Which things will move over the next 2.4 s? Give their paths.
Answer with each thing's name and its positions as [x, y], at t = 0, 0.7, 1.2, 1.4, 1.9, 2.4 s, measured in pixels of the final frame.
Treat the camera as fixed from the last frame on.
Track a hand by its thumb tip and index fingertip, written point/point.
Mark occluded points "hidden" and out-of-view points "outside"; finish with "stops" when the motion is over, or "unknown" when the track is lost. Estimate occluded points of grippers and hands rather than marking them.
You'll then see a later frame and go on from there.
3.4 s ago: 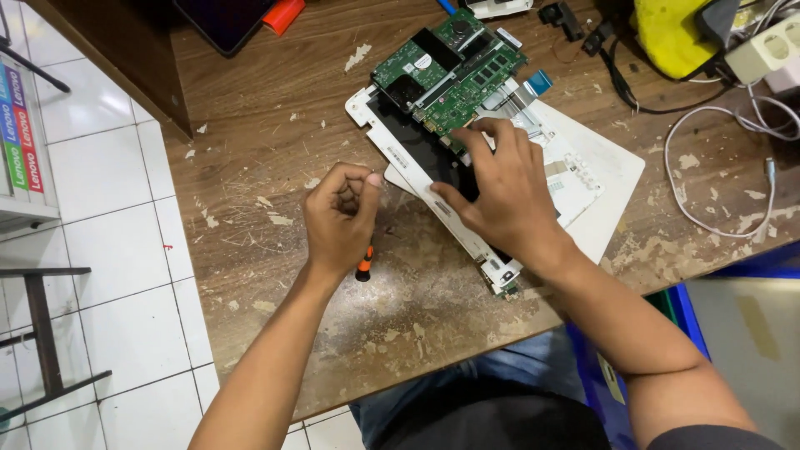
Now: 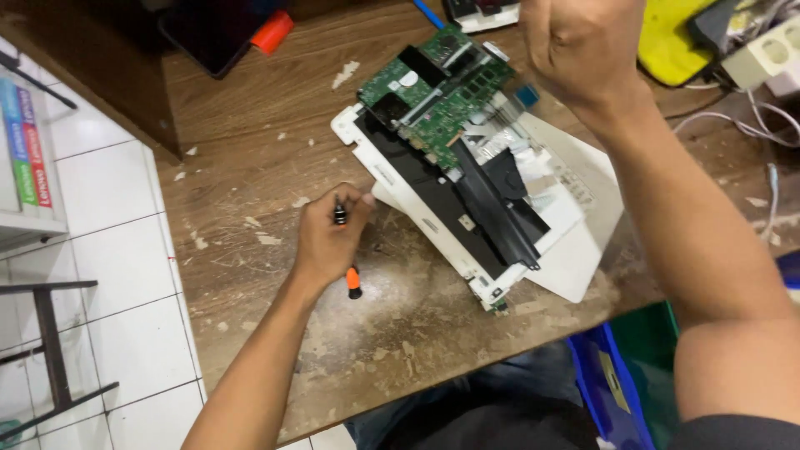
orange and black screwdriver: [349, 256] [338, 255] [333, 257] [330, 256] [335, 257] [339, 260]
left hand: [366, 197]/[366, 217] [342, 199]/[344, 210] [331, 201]/[332, 209] [328, 200]/[329, 210] [332, 201]/[334, 212] [340, 202]/[343, 210]

